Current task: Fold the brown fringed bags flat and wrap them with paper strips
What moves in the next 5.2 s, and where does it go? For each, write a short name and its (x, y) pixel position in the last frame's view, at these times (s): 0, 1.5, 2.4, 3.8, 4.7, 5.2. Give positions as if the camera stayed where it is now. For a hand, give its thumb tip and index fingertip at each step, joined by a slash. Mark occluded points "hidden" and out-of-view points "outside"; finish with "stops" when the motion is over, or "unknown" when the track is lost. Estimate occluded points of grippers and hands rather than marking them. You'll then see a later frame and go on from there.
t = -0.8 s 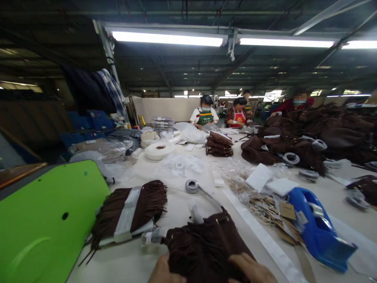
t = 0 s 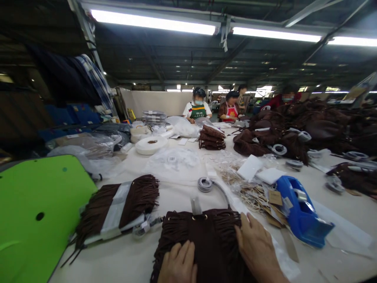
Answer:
brown fringed bag: (203, 245) (204, 254) (202, 253) (203, 255) (200, 246) (205, 244)
left hand: (188, 261)/(197, 244) (142, 268)/(150, 268) (172, 278)/(172, 263) (165, 282)/(161, 262) (168, 262)/(162, 260) (168, 258)/(160, 256)
right hand: (235, 224)/(234, 212) (229, 255)/(220, 243) (256, 263)/(232, 242) (246, 246)/(248, 244) (242, 262)/(239, 254) (244, 261)/(246, 257)

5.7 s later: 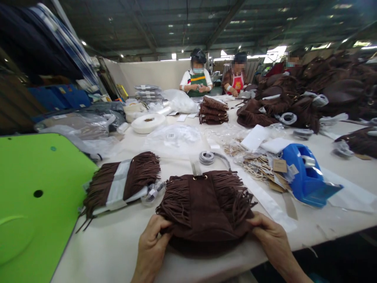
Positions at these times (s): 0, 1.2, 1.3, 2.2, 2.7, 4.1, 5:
left hand: (172, 229)/(174, 230) (175, 253)/(166, 243) (185, 251)/(178, 241) (177, 225)/(172, 223) (172, 238)/(176, 224) (192, 239)/(194, 233) (197, 243)/(208, 228)
right hand: (244, 225)/(246, 227) (213, 231)/(207, 235) (216, 230)/(208, 231) (218, 235)/(216, 245) (219, 239)/(215, 246) (221, 246)/(209, 235) (248, 230)/(249, 217)

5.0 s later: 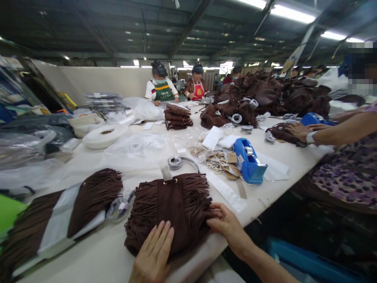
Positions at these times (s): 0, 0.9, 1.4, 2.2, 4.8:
left hand: (163, 251)/(173, 231) (161, 252)/(172, 233) (162, 252)/(174, 234) (180, 253)/(184, 237) (137, 249)/(136, 226)
right hand: (208, 220)/(210, 208) (202, 206)/(201, 213) (199, 211)/(199, 214) (194, 227)/(184, 212) unknown

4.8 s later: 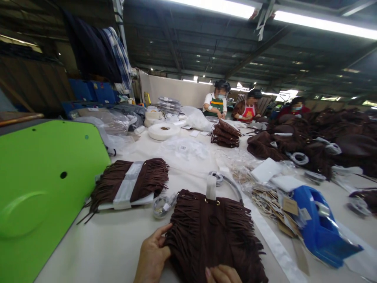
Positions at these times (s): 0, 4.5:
brown fringed bag: (212, 240) (234, 258)
left hand: (175, 247)/(173, 223) outside

